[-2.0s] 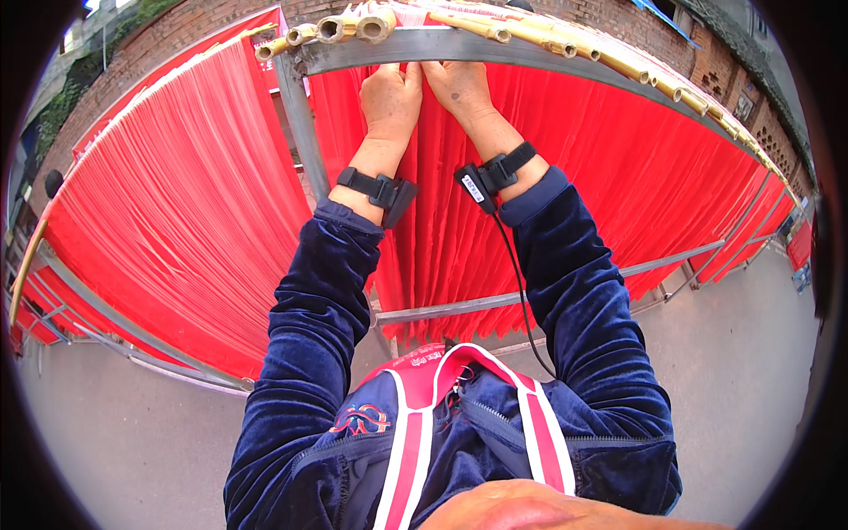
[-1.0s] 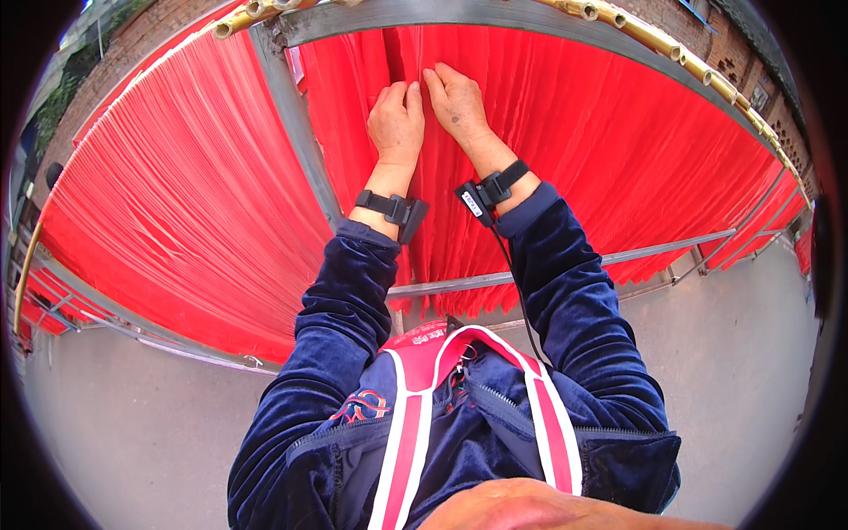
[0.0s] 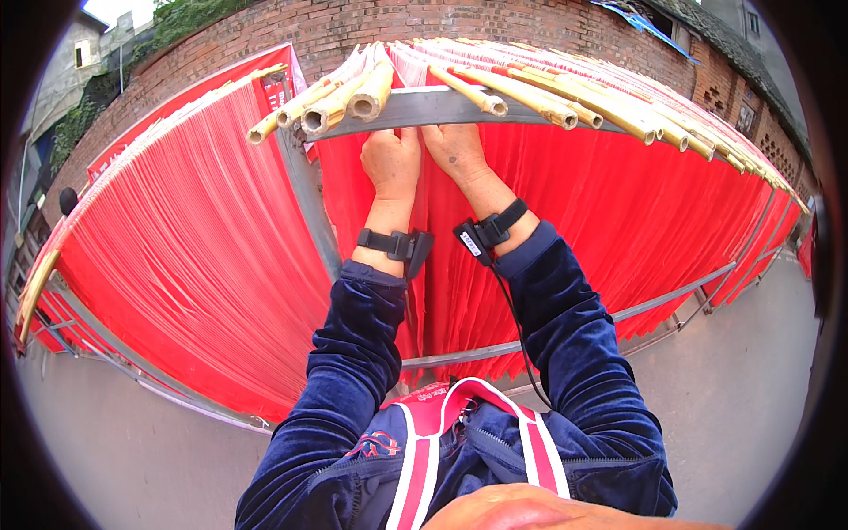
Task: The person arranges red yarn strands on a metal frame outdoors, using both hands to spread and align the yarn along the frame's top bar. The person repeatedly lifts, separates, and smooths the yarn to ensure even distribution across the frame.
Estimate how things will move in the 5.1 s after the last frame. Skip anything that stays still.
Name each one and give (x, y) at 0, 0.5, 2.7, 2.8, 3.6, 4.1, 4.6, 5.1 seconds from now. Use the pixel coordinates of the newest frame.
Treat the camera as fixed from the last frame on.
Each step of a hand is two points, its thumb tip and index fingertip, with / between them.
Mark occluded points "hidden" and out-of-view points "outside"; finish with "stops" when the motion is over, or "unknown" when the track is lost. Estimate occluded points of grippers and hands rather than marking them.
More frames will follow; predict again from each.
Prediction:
hanging sheet of red strands: (424, 212) (424, 208) (418, 216) (417, 215) (427, 213) (432, 215) (418, 240) (425, 260)
left hand: (406, 117)/(395, 117) (386, 119)/(382, 115) (357, 206)/(353, 203) (364, 207)/(360, 203) (389, 112)/(381, 112) (368, 112)/(363, 106) (416, 272)/(408, 271) (391, 287)/(393, 289)
right hand: (422, 110)/(427, 105) (443, 119)/(441, 111) (466, 175)/(468, 178) (460, 179)/(462, 183) (432, 105)/(428, 98) (453, 105)/(456, 92) (429, 259)/(436, 257) (455, 256)/(450, 258)

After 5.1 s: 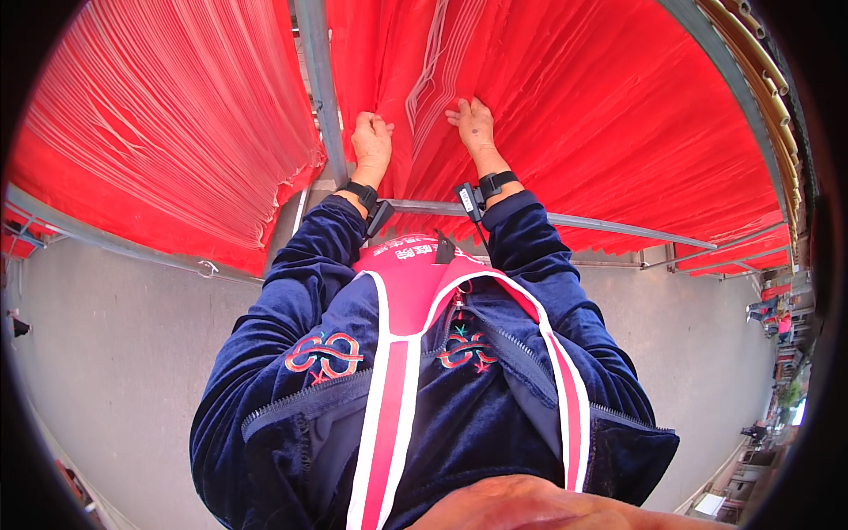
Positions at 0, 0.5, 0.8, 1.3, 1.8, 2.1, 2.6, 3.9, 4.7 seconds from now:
hanging sheet of red strands: (424, 93) (420, 111) (425, 121) (425, 136) (422, 127) (418, 128) (415, 131) (417, 145) (375, 122)
left hand: (377, 115)/(379, 118) (334, 118)/(337, 118) (328, 120)/(330, 121) (360, 130)/(358, 132) (391, 144)/(382, 140) (385, 155)/(376, 149) (393, 167)/(376, 164) (322, 133)/(328, 129) (367, 161)/(357, 169)
right hand: (460, 98)/(453, 98) (505, 106)/(501, 106) (511, 114)/(506, 114) (487, 121)/(483, 124) (448, 126)/(453, 128) (440, 133)/(442, 135) (433, 152)/(429, 151) (506, 151)/(503, 149) (422, 248)/(422, 250)

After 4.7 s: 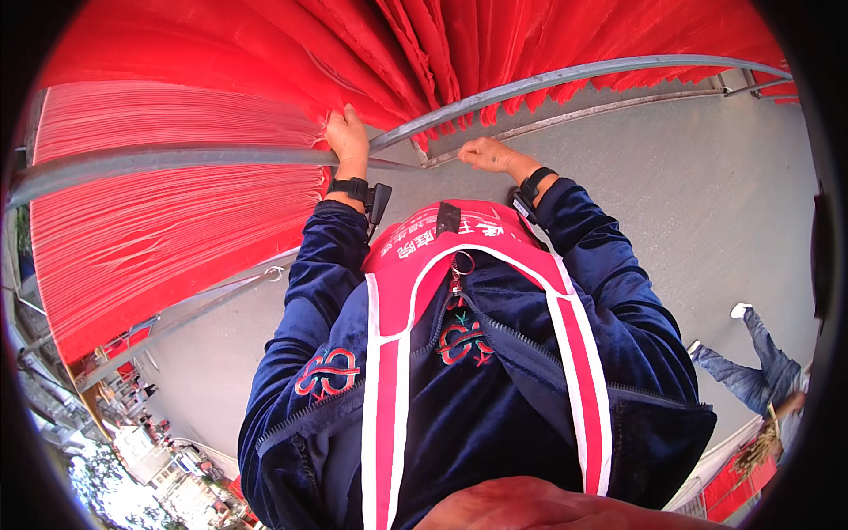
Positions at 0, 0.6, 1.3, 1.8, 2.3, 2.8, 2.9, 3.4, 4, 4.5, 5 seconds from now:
hanging sheet of red strands: (331, 64) (337, 77) (349, 84) (377, 80) (389, 86) (412, 93) (413, 94) (410, 91) (402, 98) (422, 92) (430, 88)
left hand: (348, 104)/(346, 115) (361, 113)/(358, 133) (364, 125)/(368, 125) (424, 151)/(414, 147) (411, 141)/(399, 135) (370, 133)/(362, 135) (373, 135)/(367, 137) (413, 145)/(409, 145) (396, 164)/(405, 165) (403, 153)/(408, 151) (397, 178)/(398, 179)
right hand: (458, 156)/(460, 155) (398, 106)/(414, 88) (431, 104)/(428, 99) (447, 126)/(445, 120) (479, 110)/(479, 103) (520, 108)/(519, 101) (521, 109)/(520, 101) (478, 117)/(483, 112) (485, 113)/(481, 109) (523, 105)/(519, 105) (541, 96)/(541, 91)

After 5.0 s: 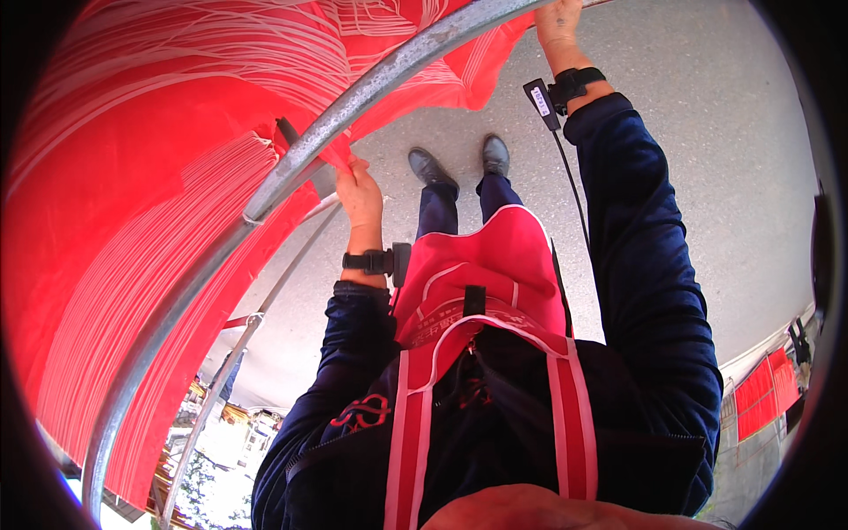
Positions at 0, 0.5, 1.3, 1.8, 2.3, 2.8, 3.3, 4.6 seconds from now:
hanging sheet of red strands: (311, 60) (315, 77) (285, 111) (183, 74) (183, 74) (183, 74) (183, 74) hidden
hanging sheet of red strands: hidden hidden hidden (133, 151) (133, 151) (133, 151) (30, 180) hidden
left hand: (354, 160)/(356, 158) (314, 219)/(321, 214) (352, 190)/(362, 188) (390, 145)/(389, 147) (270, 200)/(274, 193) (163, 181)/(168, 163) (175, 127)/(168, 111) (121, 204)/(121, 193)
right hand: outside outside (486, 45)/(486, 36) (495, 130)/(491, 123) (496, 111)/(490, 101) (253, 168)/(248, 141) (114, 189)/(107, 144) unknown

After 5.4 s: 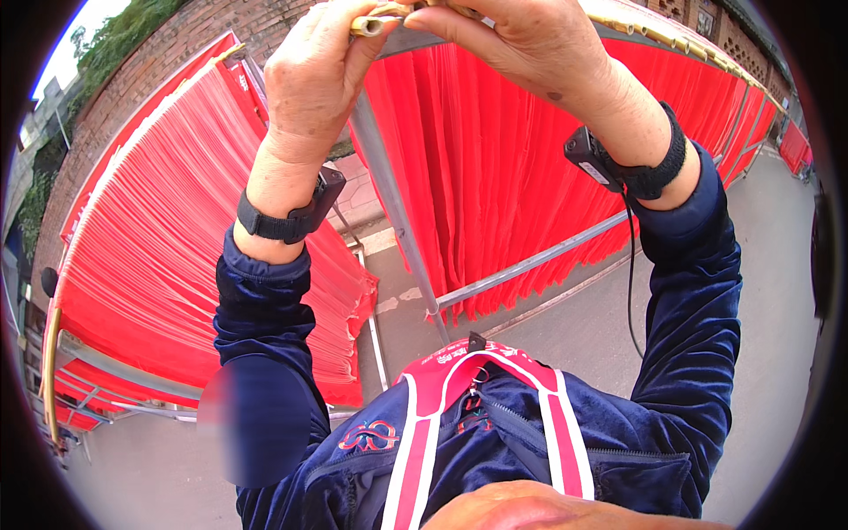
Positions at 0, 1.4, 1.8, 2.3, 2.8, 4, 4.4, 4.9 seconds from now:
hanging sheet of red strands: (398, 172) (373, 154) (366, 164) (387, 147) (370, 160) (375, 147) (387, 152) (394, 159)
bamboo pole: (378, 23) (337, 28) stops
left hand: (392, 24)/(381, 0) (364, 98)/(361, 85) (375, 82)/(373, 73) (335, 90)/(330, 90) (358, 98)/(351, 93) (293, 103)/(289, 105) (358, 132)/(348, 141) (361, 166)/(352, 178)
right hand: (416, 19)/outside (407, 84)/(387, 55) (404, 73)/(399, 65) (428, 81)/(428, 82) (407, 94)/(423, 76) (420, 50)/(417, 43) (392, 111)/(394, 105) (421, 127)/(420, 123)

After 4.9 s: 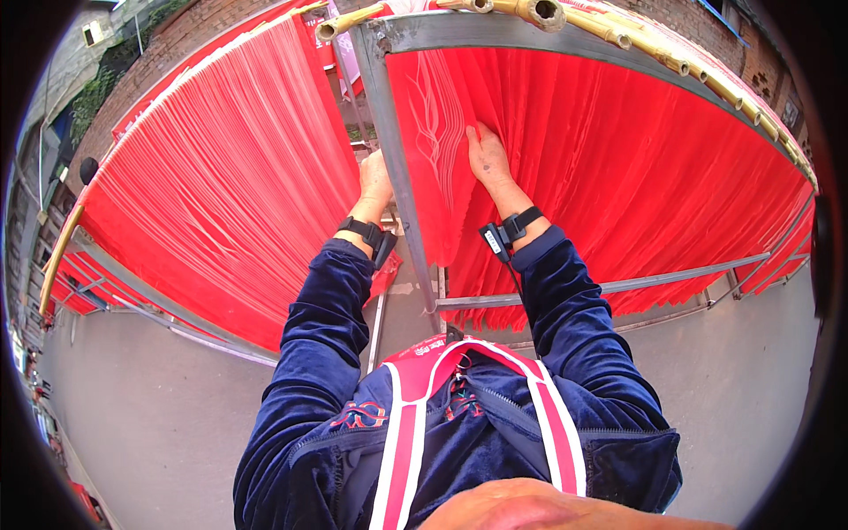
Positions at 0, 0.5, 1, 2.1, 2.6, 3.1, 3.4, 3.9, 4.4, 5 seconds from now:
hanging sheet of red strands: (431, 152) (422, 150) (423, 152) (445, 188) (446, 170) (443, 151) (433, 141) (421, 137) (416, 136) (418, 161)
left hand: (400, 151)/(389, 160) (335, 138)/(331, 142) (349, 156)/(344, 158) (387, 221)/(386, 223) (382, 236)/(381, 228) (416, 260)/(411, 262) (420, 244)/(408, 240) (416, 82)/(406, 85) (324, 68)/(325, 71) (365, 220)/(364, 221)
right hand: (468, 128)/(470, 124) (515, 129)/(515, 119) (497, 144)/(497, 135) (493, 214)/(493, 221) (499, 232)/(497, 236) (469, 229)/(476, 226) (456, 133)/(464, 126) (458, 73)/(463, 79) (503, 61)/(508, 58) (479, 159)/(484, 161)

